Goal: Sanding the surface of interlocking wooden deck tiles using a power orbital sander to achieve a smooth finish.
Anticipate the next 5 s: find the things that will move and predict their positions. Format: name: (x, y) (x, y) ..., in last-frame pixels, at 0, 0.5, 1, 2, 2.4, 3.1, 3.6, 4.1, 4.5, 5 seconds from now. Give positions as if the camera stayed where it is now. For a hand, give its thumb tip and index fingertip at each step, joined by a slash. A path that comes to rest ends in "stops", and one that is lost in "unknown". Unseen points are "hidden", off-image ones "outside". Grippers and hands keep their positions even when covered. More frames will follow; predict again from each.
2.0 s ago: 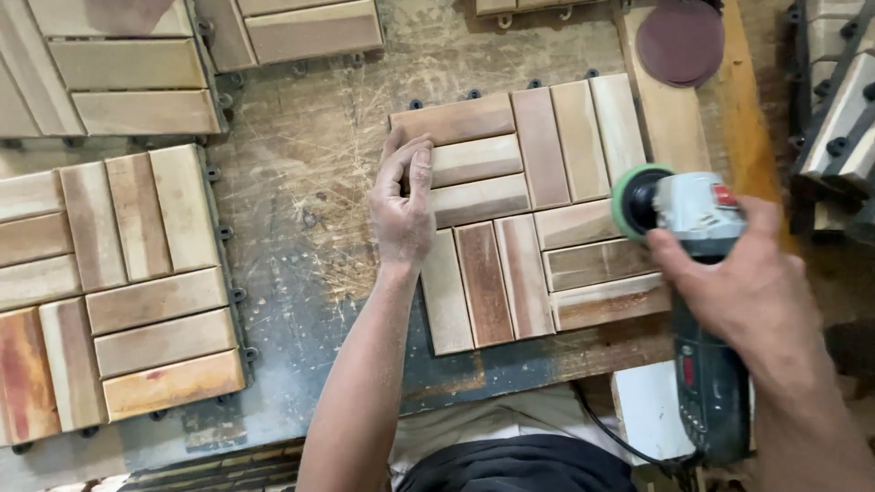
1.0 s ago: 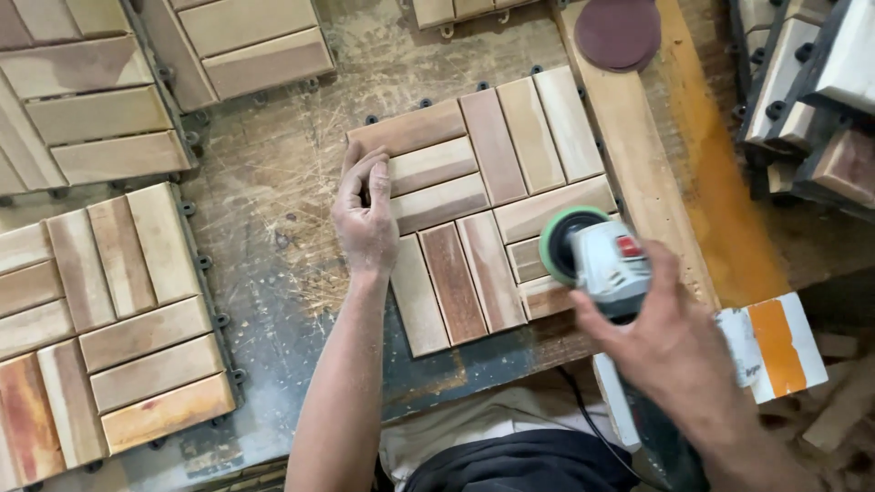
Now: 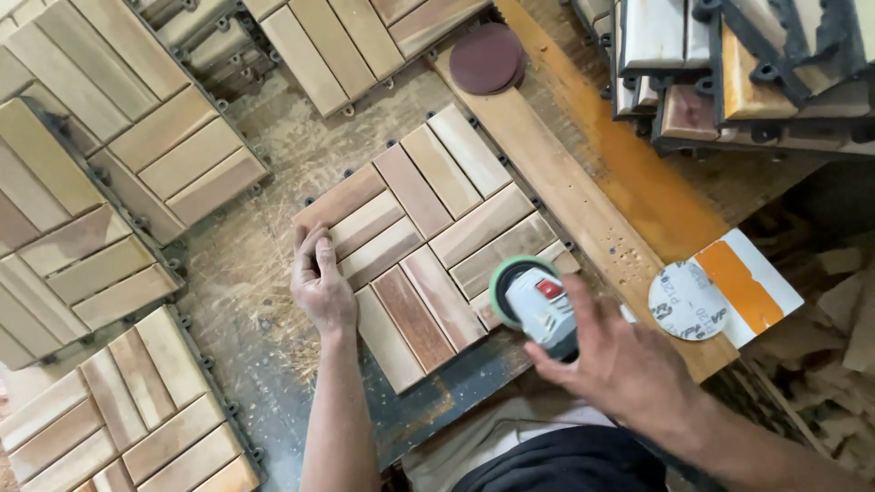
power sander with green pad: (558, 328) (671, 246) (653, 259) (522, 284) (490, 314) (471, 317) (491, 286) (504, 248) (427, 277) (440, 247)
wooden deck tile with pale and brown slats: (428, 243) (427, 243) (407, 269) (385, 252) stops
left hand: (321, 243)/(328, 231) (505, 236)/(452, 191) (563, 355)/(543, 308) (351, 242)/(290, 213) (373, 229)/(318, 196) (365, 226)/(323, 196) (363, 224)/(324, 197) (362, 224)/(328, 196) (341, 229)/(325, 202) (344, 232)/(328, 203)
right hand: (530, 355)/(565, 267) (616, 245)/(688, 176) (628, 263)/(672, 179) (489, 302)/(511, 224) (470, 340)/(481, 250) (441, 334)/(463, 254) (453, 300)/(490, 222) (459, 243)/(499, 185) (399, 292)/(419, 219) (403, 261)/(428, 188)

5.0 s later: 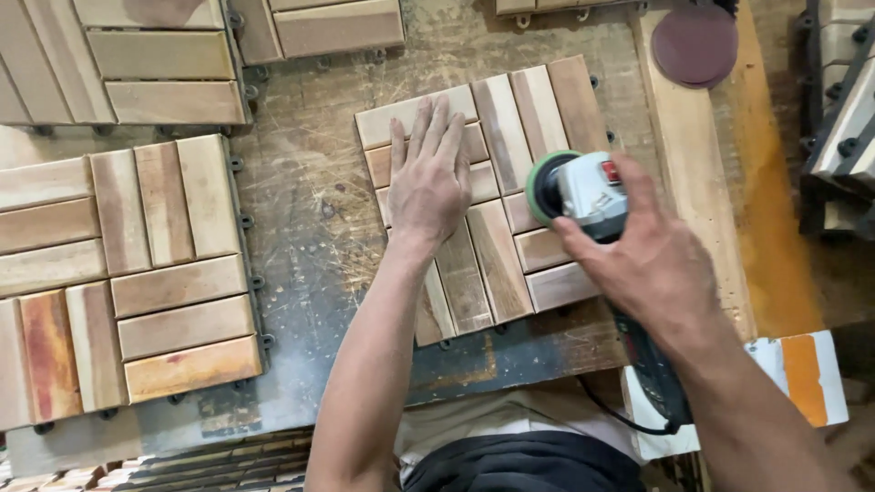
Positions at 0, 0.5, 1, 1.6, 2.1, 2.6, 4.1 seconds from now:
power sander with green pad: (604, 225) (664, 199) (606, 237) (562, 239) (655, 233) (559, 259) (581, 316)
left hand: (463, 154)/(461, 114) (452, 160)/(422, 112) (450, 160)/(420, 111) (454, 138)/(436, 94) (452, 138)/(434, 95) (450, 138)/(432, 98) (447, 138)/(429, 101)
right hand: (560, 222)/(618, 156) (621, 172)/(670, 106) (570, 233)/(605, 163) (526, 241)/(559, 160) (613, 197)/(665, 140) (523, 271)/(551, 191) (547, 332)/(579, 240)

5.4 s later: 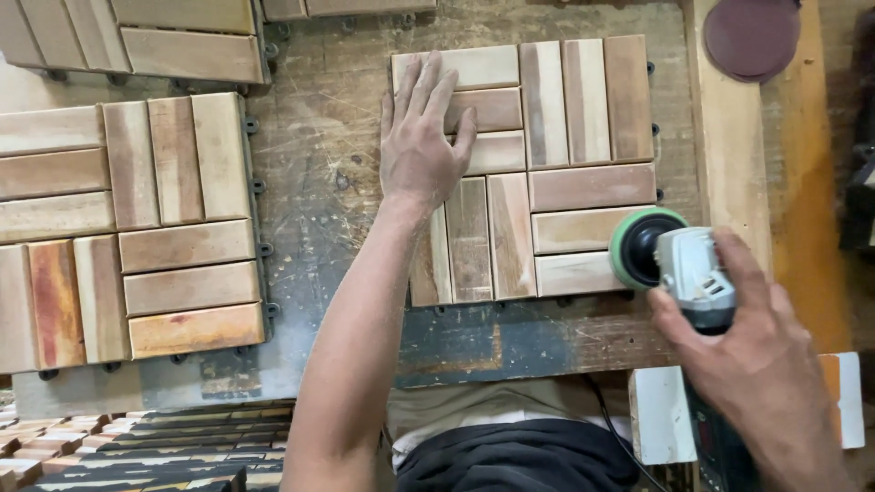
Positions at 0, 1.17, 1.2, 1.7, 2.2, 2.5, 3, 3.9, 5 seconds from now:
power sander with green pad: (703, 312) (621, 305) (633, 300) (624, 249) (720, 266) (606, 268) (683, 208) (639, 246) (716, 268)
left hand: (472, 113)/(456, 72) (505, 147)/(469, 84) (505, 153)/(474, 89) (503, 262)/(475, 205) (540, 330)/(505, 250) (486, 227)/(453, 175) (488, 228)/(438, 172) (481, 222)/(431, 172) (477, 223)/(438, 173)
right hand: (656, 298)/(722, 223) (586, 319)/(632, 229) (597, 307)/(644, 221) (588, 254)/(631, 178) (675, 249)/(738, 189) (570, 277)/(612, 191) (634, 171)/(698, 113) (603, 245)/(657, 164) (672, 256)/(728, 190)

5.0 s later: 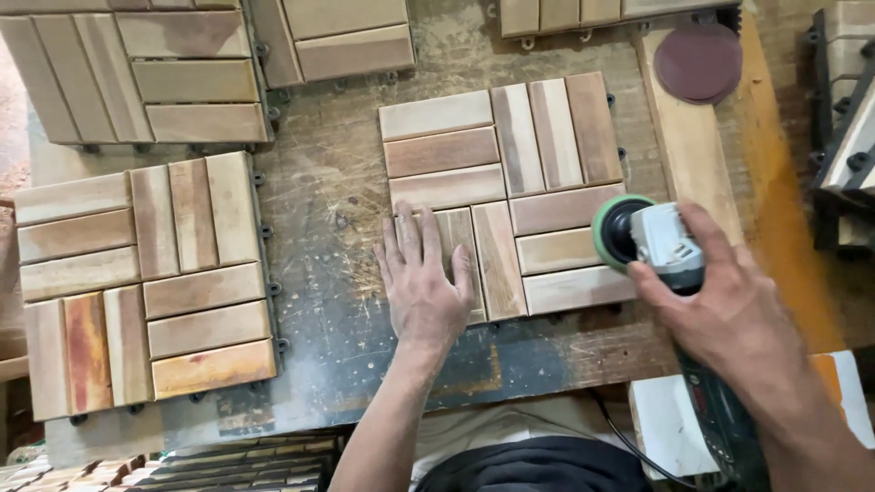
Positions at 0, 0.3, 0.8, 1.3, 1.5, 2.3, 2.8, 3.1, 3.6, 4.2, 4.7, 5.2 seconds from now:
power sander with green pad: (678, 273) (594, 275) (669, 227) (587, 267) (673, 248) (684, 243) (646, 311) (669, 295) (572, 203) (605, 132) (638, 200) (650, 142)
right hand: (636, 265)/(682, 202) (561, 281)/(600, 200) (624, 207)/(676, 146) (557, 273)/(589, 191) (632, 229)/(674, 170) (641, 219)/(690, 162) (612, 320)/(656, 239) (631, 290)/(679, 221) (526, 189)/(560, 123) (556, 99)/(597, 40) (592, 186)/(629, 118) (601, 111)/(650, 46)

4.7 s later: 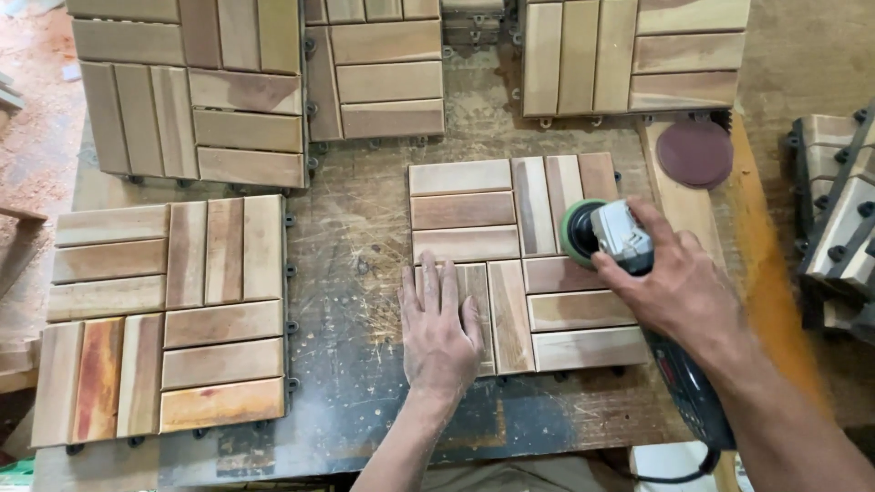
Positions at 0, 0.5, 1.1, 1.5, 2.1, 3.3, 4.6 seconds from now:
power sander with green pad: (638, 273) (649, 222) (638, 229) (596, 206) (642, 200) (559, 227) (651, 231)
right hand: (597, 258)/(631, 200) (607, 193)/(650, 142) (598, 207)/(637, 156) (557, 173)/(599, 121) (607, 165)/(649, 124) (517, 200)/(551, 146) (612, 197)/(656, 149)

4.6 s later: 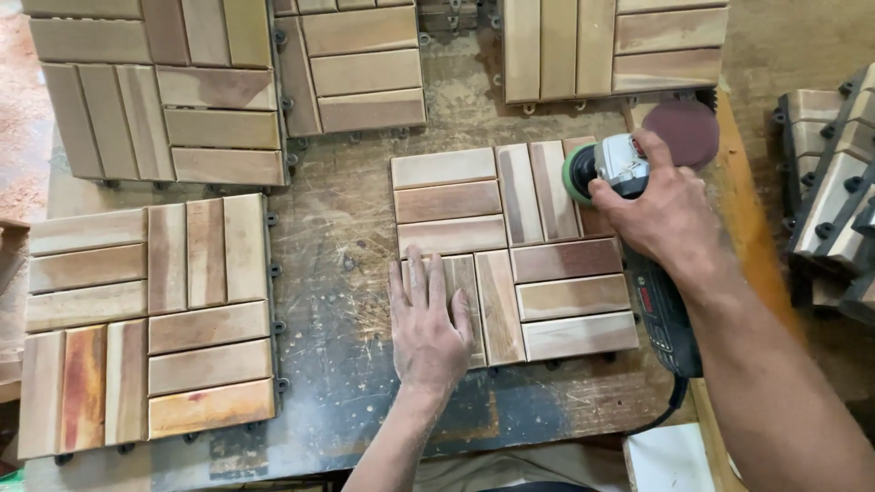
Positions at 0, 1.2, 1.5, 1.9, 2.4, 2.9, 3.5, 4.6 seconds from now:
power sander with green pad: (637, 216) (561, 237) (590, 260) (645, 251) (630, 194) (567, 195) (641, 192) (595, 217)
right hand: (597, 182)/(640, 131) (522, 219)/(553, 161) (551, 245)/(582, 186) (603, 223)/(644, 174) (591, 161)/(634, 115) (522, 164)/(561, 111) (598, 158)/(642, 111) (551, 189)/(591, 141)

